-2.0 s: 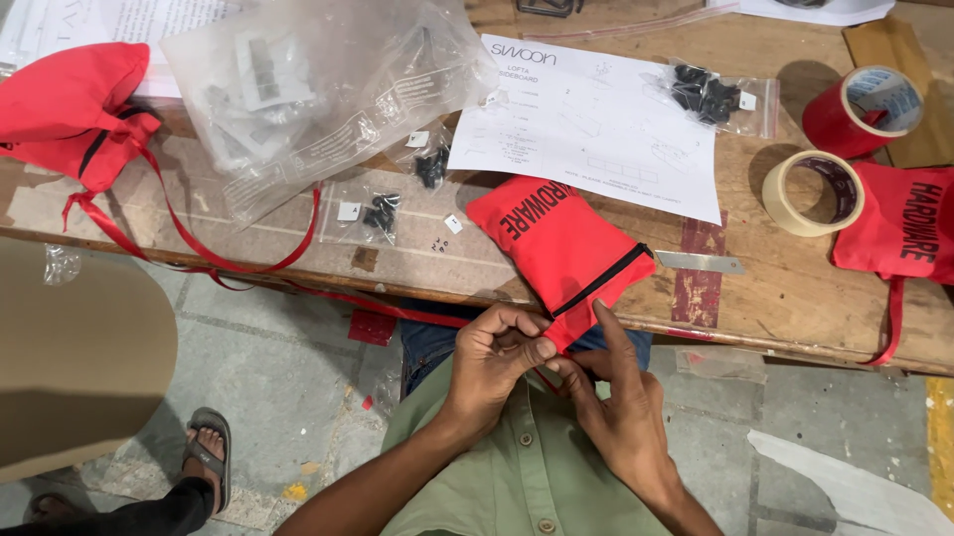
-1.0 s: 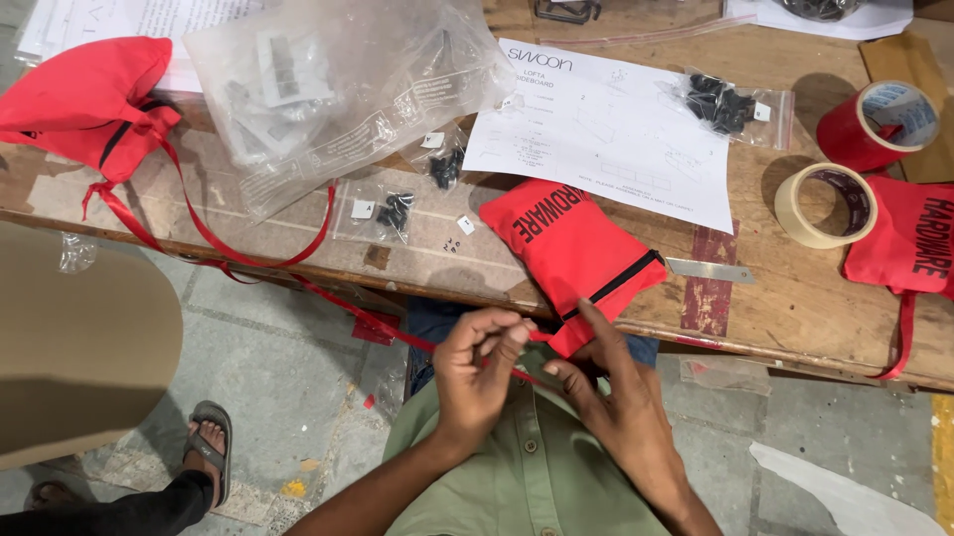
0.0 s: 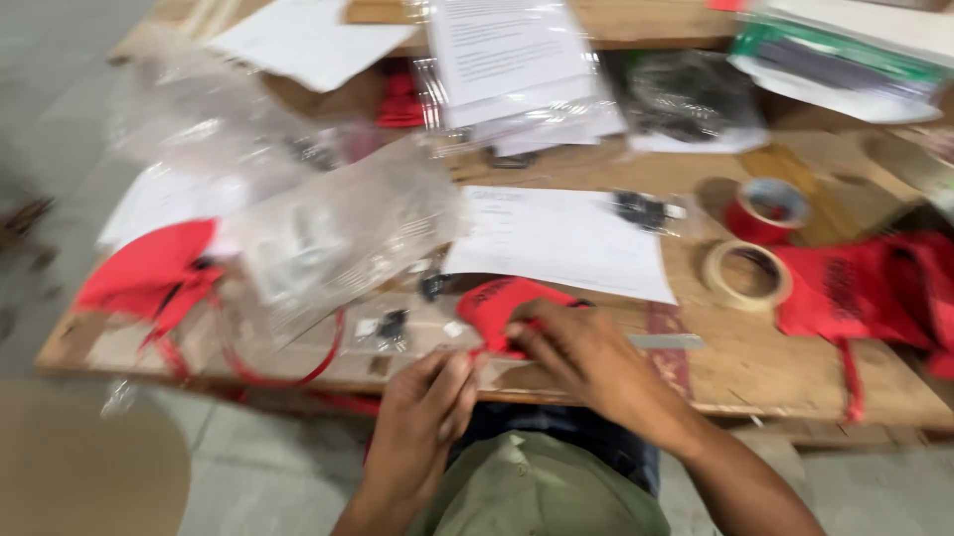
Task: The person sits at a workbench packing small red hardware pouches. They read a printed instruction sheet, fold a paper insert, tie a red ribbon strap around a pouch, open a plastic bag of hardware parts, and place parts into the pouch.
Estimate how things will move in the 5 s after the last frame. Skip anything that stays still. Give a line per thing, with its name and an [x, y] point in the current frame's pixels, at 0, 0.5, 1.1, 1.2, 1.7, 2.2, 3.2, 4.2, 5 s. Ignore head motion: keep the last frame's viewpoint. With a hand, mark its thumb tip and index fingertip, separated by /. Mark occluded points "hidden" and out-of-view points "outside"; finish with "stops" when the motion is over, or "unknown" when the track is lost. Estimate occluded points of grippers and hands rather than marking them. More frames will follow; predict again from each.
red zippered hardware pouch: [504, 310] [464, 360] [514, 355] [515, 355] [498, 364] [510, 367] [508, 354] [505, 362] [502, 353]
red ribbon strap: [477, 354] [501, 247] [527, 261] [526, 248] [528, 233] [516, 239] [525, 273] [540, 282] [546, 283]
left hand: [460, 361]/[483, 369] [468, 248]/[491, 249] [515, 277]/[510, 274] [514, 262]/[514, 252] [509, 273]/[496, 269] [505, 293]/[509, 251] [513, 271]/[525, 279] [520, 283]/[536, 285] [507, 274]/[497, 276]
right hand: [518, 337]/[523, 328] [492, 267]/[485, 273] [544, 271]/[518, 247] [538, 253]/[518, 238] [518, 241]/[501, 246] [521, 249]/[509, 261] [546, 278]/[545, 264] [543, 290]/[539, 272] [585, 288]/[575, 291]

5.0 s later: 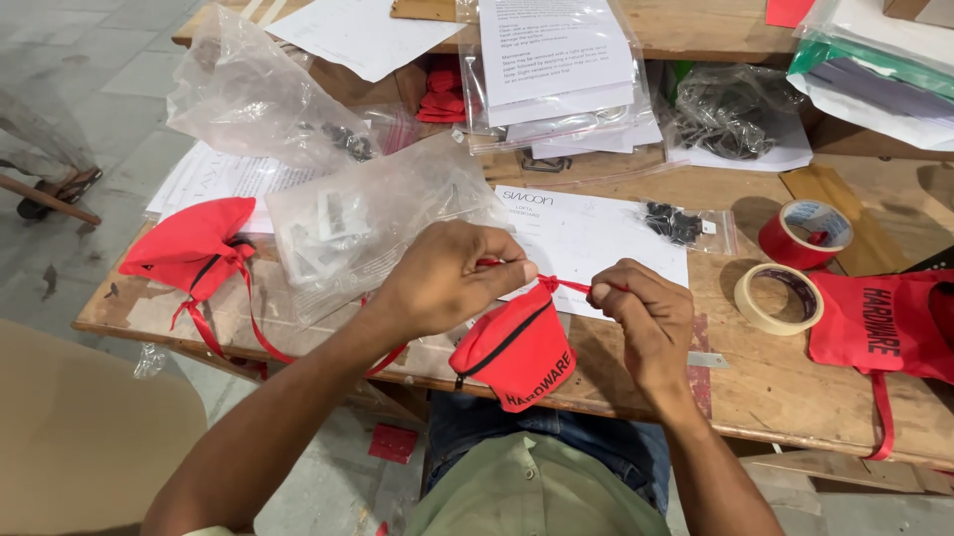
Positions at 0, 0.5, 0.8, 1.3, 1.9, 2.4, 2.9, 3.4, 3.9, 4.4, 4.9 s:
red zippered hardware pouch: [516, 350] [524, 379] [531, 372] [530, 363] [543, 371] [527, 358] [535, 363] [523, 367] [528, 359] [517, 379] [559, 165]
red ribbon strap: [566, 284] [569, 316] [545, 279] [567, 254] [557, 269] [551, 280] [560, 293] [558, 287] [574, 289] [522, 291] [546, 258]
left hand: [529, 272]/[517, 273] [569, 317]/[578, 329] [555, 301]/[552, 290] [548, 283]/[553, 262] [550, 287]/[560, 269] [545, 273]/[538, 265] [555, 299]/[555, 290] [540, 280]/[554, 286] [537, 288]/[541, 288] [556, 292]/[559, 289] [526, 312]/[523, 291]
right hand: [605, 293]/[595, 294] [584, 299]/[570, 272] [576, 269]/[561, 256] [573, 254]/[553, 246] [560, 261]/[545, 266] [566, 292]/[563, 275] [573, 302]/[567, 282] [577, 310]/[576, 285] [590, 298]/[602, 286] [534, 368]/[540, 320] [598, 182]/[588, 159]

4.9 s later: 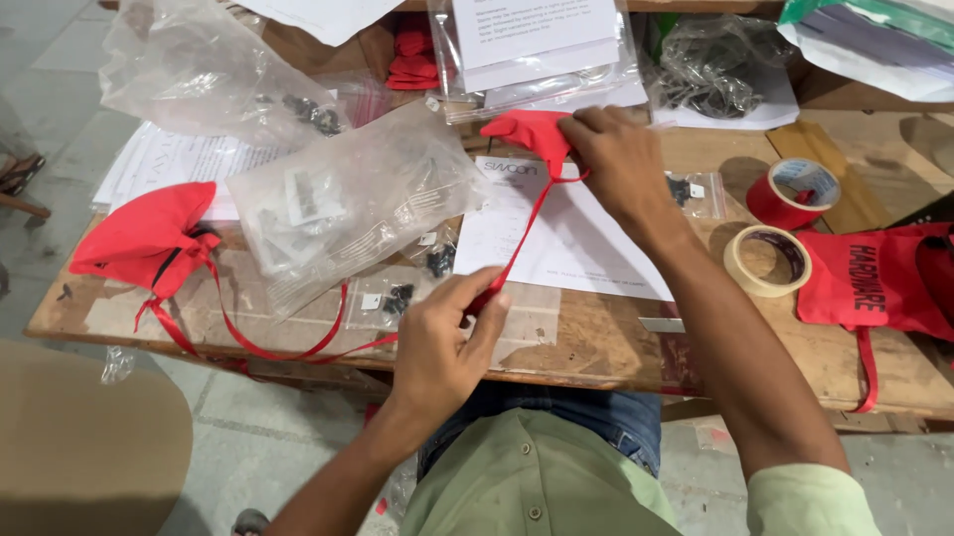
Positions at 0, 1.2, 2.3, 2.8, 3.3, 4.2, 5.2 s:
red zippered hardware pouch: [532, 134] [555, 175] stops
red ribbon strap: [522, 238] [555, 324] [541, 339] [533, 347] [521, 329] [511, 315] [532, 311]
flat metal cutter blade: [663, 325] [634, 381] [499, 421] [509, 458] [495, 447] [496, 402] [540, 397]
left hand: [504, 297]/[500, 275] [519, 456]/[526, 438] [493, 463]/[487, 440] [504, 470]/[538, 413] [474, 487]/[531, 332] [493, 408]/[488, 396] [501, 381]/[489, 378]
right hand: [573, 151]/[561, 126] [665, 408]/[669, 361] [544, 435]/[528, 444] [542, 455]/[517, 473] [521, 443]/[520, 458] [527, 425]/[527, 449] [583, 430]/[580, 454]

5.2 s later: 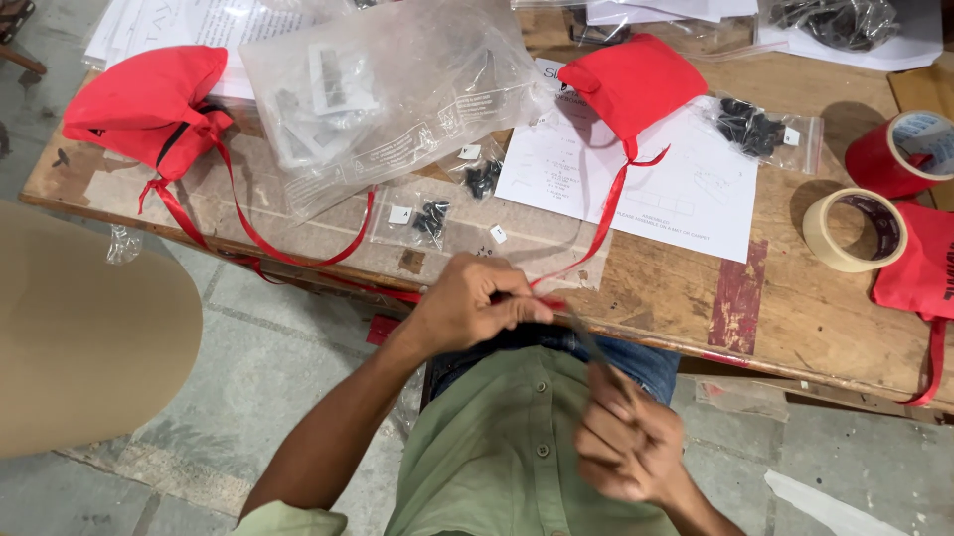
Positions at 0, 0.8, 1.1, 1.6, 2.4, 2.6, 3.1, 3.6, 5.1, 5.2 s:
flat metal cutter blade: [589, 342] [603, 339] [579, 340] [543, 316] [645, 338] [632, 334] [584, 350] [596, 343] [557, 321] [557, 321]
right hand: [633, 386]/[624, 409] [649, 369]/[652, 397] [620, 360]/[625, 389] [596, 337]/[604, 367] [636, 374]/[638, 396] [624, 376]/[632, 387] [612, 377]/[585, 341] [634, 369]/[600, 335] [591, 342]/[570, 324] [594, 341]/[573, 323]

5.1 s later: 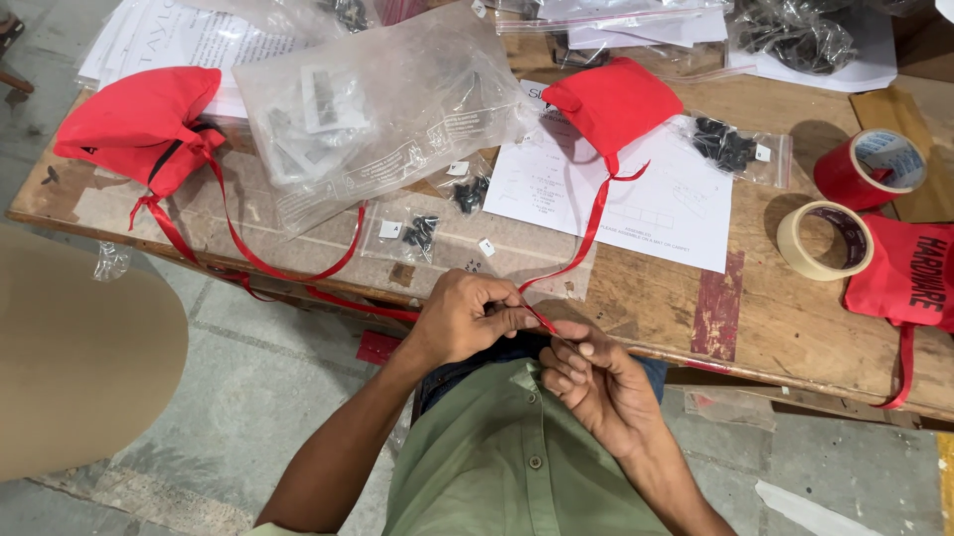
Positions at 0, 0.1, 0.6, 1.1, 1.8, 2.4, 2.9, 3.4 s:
red zippered hardware pouch: [613, 104] [613, 104] [613, 104] [613, 104] [613, 104] [613, 104] [610, 80] [508, 198]
red ribbon strap: [583, 250] [583, 250] [577, 252] [581, 253] [588, 248] [557, 243] [636, 284] [626, 232]
flat metal cutter blade: [549, 331] [549, 330] [549, 315] [557, 333] [704, 372] [714, 283] [688, 326] [688, 326]
left hand: [533, 318]/[524, 317] [532, 316]/[523, 316] [542, 333]/[524, 325] [544, 333]/[524, 322] [543, 315]/[527, 308] [527, 349]/[523, 287] [617, 488]/[632, 421] [490, 276]/[415, 173]
right hand: [582, 351]/[561, 334] [584, 351]/[564, 334] [580, 343]/[557, 320] [593, 352]/[574, 339] [801, 425]/[799, 438] [740, 308]/[741, 285] [661, 124]/[656, 102] [627, 151]/[615, 141]

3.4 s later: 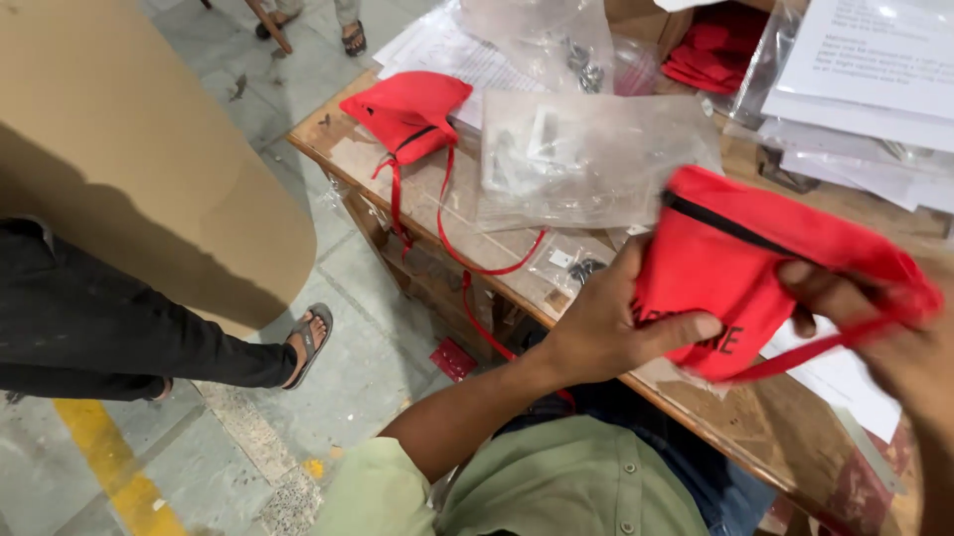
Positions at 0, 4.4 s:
red zippered hardware pouch: [745, 271] [453, 95]
red ribbon strap: [827, 344] [486, 70]
left hand: [707, 327]/[661, 224] [543, 474]/[528, 485]
right hand: [860, 273]/[844, 261] outside

